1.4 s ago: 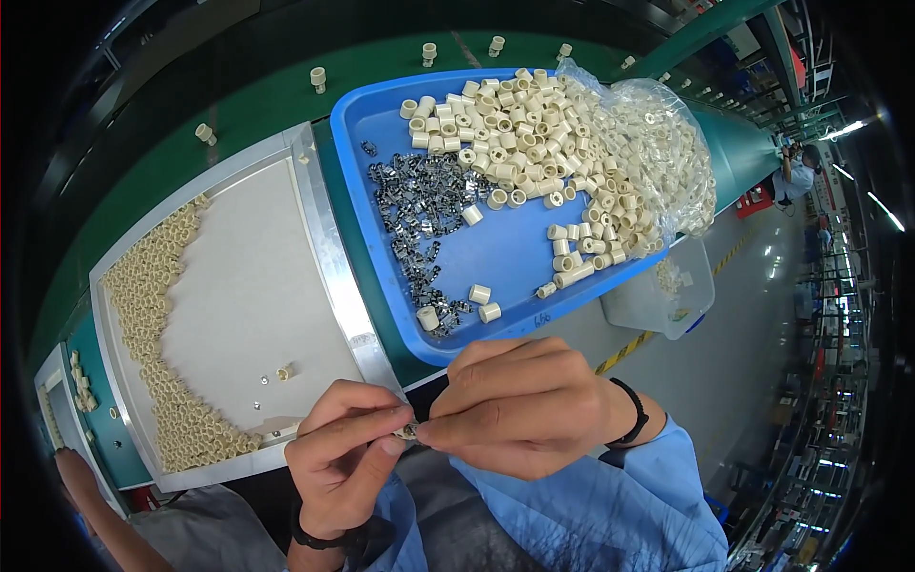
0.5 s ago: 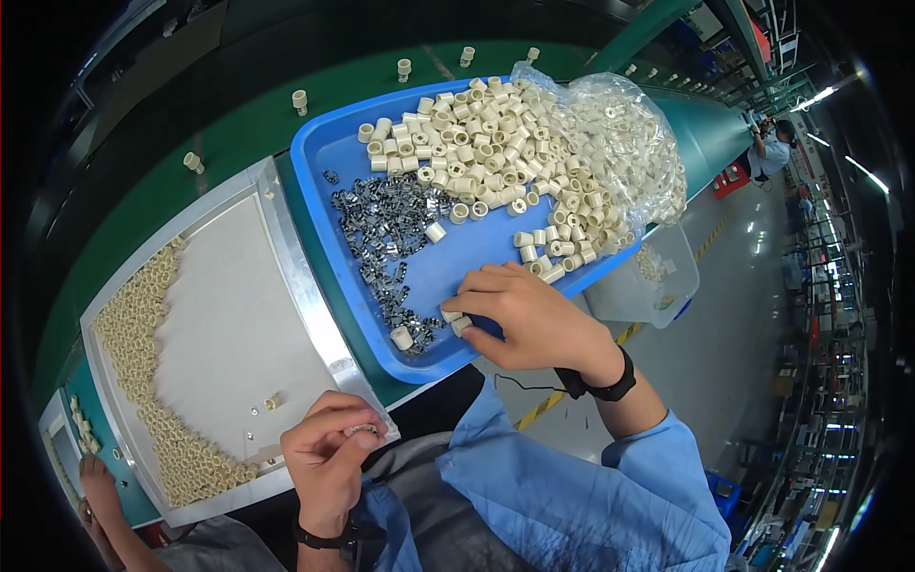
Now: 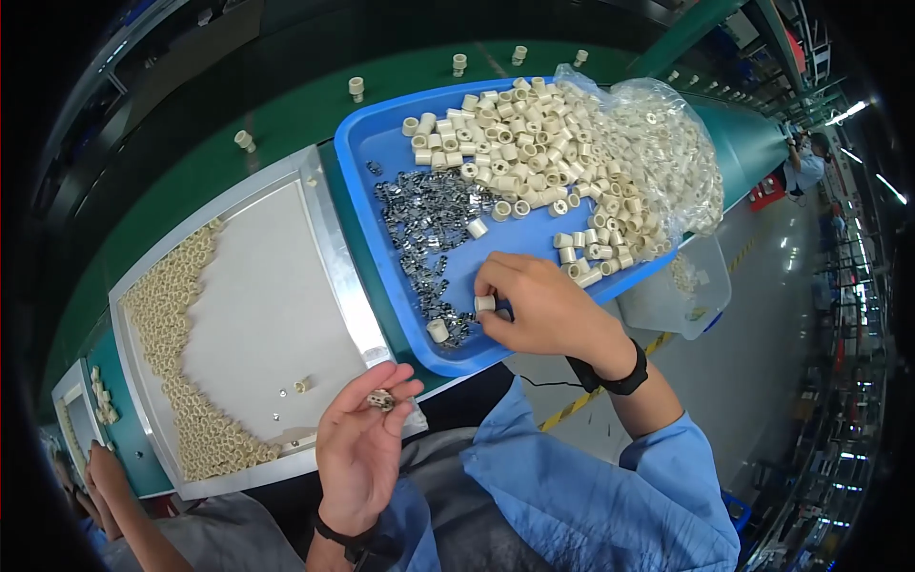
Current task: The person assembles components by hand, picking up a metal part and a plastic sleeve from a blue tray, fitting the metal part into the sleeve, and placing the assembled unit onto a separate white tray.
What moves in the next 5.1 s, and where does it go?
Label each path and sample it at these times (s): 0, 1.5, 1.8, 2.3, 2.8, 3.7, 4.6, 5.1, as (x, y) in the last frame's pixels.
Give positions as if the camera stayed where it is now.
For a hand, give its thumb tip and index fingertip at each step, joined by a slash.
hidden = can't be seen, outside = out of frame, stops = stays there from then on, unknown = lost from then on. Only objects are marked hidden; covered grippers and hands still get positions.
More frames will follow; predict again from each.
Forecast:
small cream plastic core: (377, 400) (377, 426) (372, 406) (303, 334) (171, 187) (201, 164) stops
cream plastic sleeve: (485, 303) (377, 426) (380, 402) (311, 323) (165, 186) (194, 155) stops
left hand: (363, 400)/(379, 364) (412, 428)/(392, 393) (403, 401)/(389, 364) (332, 332)/(319, 304) (180, 196)/(175, 190) (214, 234)/(207, 233) (291, 326)/(283, 315) (392, 404)/(383, 377)
right hand: (485, 310)/(484, 296) (419, 426)/(402, 406) (411, 406)/(399, 390) (420, 362)/(405, 298) (498, 307)/(488, 249) (453, 328)/(447, 307) (462, 301)/(460, 293) (466, 320)/(459, 305)

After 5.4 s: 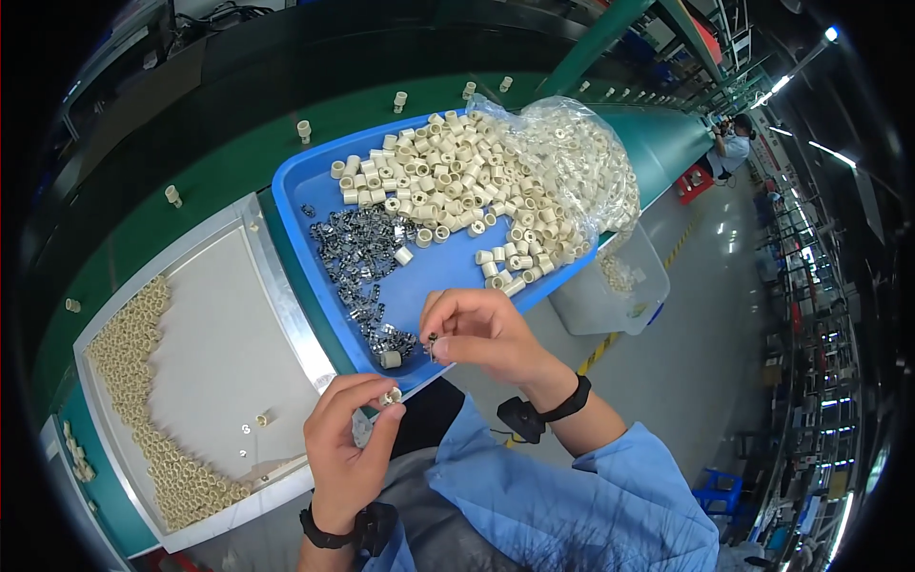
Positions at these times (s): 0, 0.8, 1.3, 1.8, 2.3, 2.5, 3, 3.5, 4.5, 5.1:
small cream plastic core: (390, 396) (389, 388) (400, 421) (406, 427) (377, 416) (372, 409) (386, 411) (379, 413) (524, 419) (486, 465)
small metal clip: (432, 342) (408, 377) (408, 416) (415, 431) (373, 421) (367, 413) (378, 411) (370, 411) (513, 419) (483, 464)
cream plastic sleeve: (435, 337) (435, 337) (435, 337) (435, 337) (435, 337) (435, 337) (435, 337) (481, 356) (598, 400) (517, 459)
left hand: (392, 411)/(388, 385) (397, 405)/(382, 374) (402, 439)/(388, 405) (413, 447)/(398, 412) (381, 432)/(364, 400) (370, 426)/(357, 396) (374, 416)/(367, 392) (373, 416)/(365, 394) (504, 427)/(510, 400) (479, 477)/(482, 452)
right hand: (435, 349)/(428, 340) (424, 382)/(413, 366) (431, 425)/(420, 413) (432, 432)/(425, 420) (413, 413)/(392, 387) (483, 328)/(463, 303) (483, 324)/(463, 313) (415, 343)/(416, 329) (593, 390)/(579, 383) (515, 467)/(516, 455)

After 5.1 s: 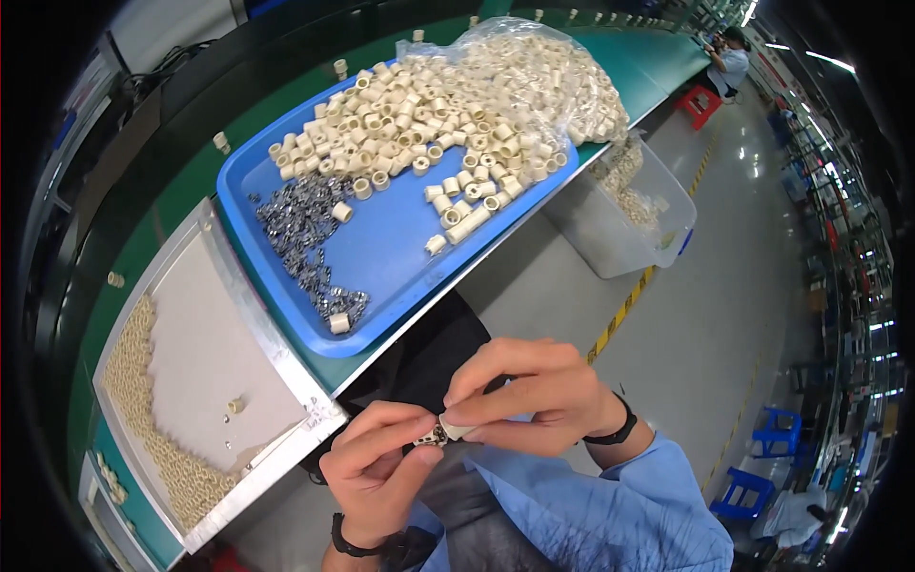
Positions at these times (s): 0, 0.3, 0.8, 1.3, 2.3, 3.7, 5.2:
small cream plastic core: (430, 435) (418, 451) (402, 418) (316, 378) (67, 338) (146, 230) (146, 230)
small metal clip: (437, 435) (424, 450) hidden hidden hidden hidden hidden
cream plastic sleeve: (455, 426) (425, 452) (394, 420) (303, 383) (68, 327) (141, 224) (141, 224)
left hand: (438, 451)/(429, 418) (425, 462)/(417, 431) (414, 428)/(395, 388) (328, 384)/(318, 360) (90, 324)/(90, 328) (151, 373)/(145, 367) (204, 410)/(197, 401)
right hand: (470, 436)/(456, 420) (450, 446)/(430, 443) (417, 419)/(389, 408) (339, 381)/(309, 364) (371, 299)/(337, 244) (370, 292)/(357, 268) (337, 318)/(314, 308)

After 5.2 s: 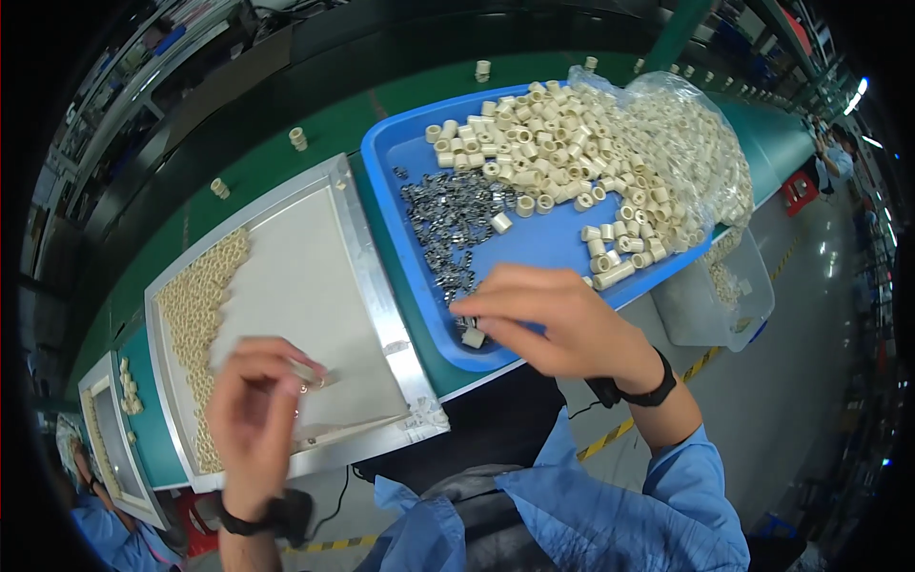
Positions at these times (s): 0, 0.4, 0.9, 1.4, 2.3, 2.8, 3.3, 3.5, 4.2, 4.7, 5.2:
small cream plastic core: (305, 375) (428, 455) (452, 479) (462, 473) (442, 462) (464, 459) (492, 458) (493, 458) (475, 426) (478, 442) (479, 433)
small metal clip: (460, 316) (444, 460) (457, 479) (469, 474) (450, 465) (469, 462) (497, 459) (498, 459) (483, 424) (484, 440) hidden
cream plastic sleeve: (590, 233) (590, 233) (590, 233) (590, 233) (590, 233) (590, 233) (581, 231) (582, 228) (495, 411) (488, 436) (485, 429)
left hand: (293, 382)/(288, 372) (427, 463)/(415, 446) (446, 491)/(444, 460) (456, 485)/(454, 456) (445, 477)/(444, 445) (453, 466)/(455, 436) (480, 463)/(485, 433) (482, 464)/(488, 434) (469, 440)/(464, 410) (471, 454)/(469, 430) (481, 445)/(485, 414)
right hand: (484, 332)/(466, 315) (469, 467)/(459, 456) (481, 486)/(477, 480) (492, 482)/(483, 471) (485, 464)/(474, 446) (599, 295)/(574, 288) (601, 250)/(592, 232) (584, 238)/(580, 221) (510, 418)/(480, 405) (513, 446)/(491, 447) (509, 440)/(484, 442)

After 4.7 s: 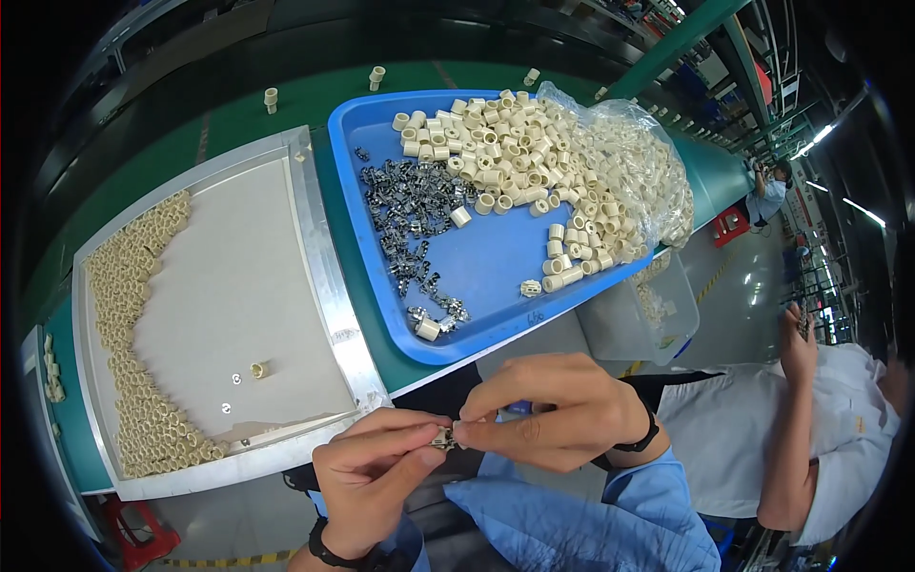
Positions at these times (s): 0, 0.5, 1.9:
small cream plastic core: (442, 439) (443, 429) (222, 112)
cream plastic sleeve: (465, 428) (453, 424) (224, 101)
left hand: (432, 453)/(433, 425) (440, 443)/(447, 409) (224, 120)/(224, 115)
right hand: (486, 439)/(466, 440) (477, 435)/(455, 436) (510, 274)/(503, 230)

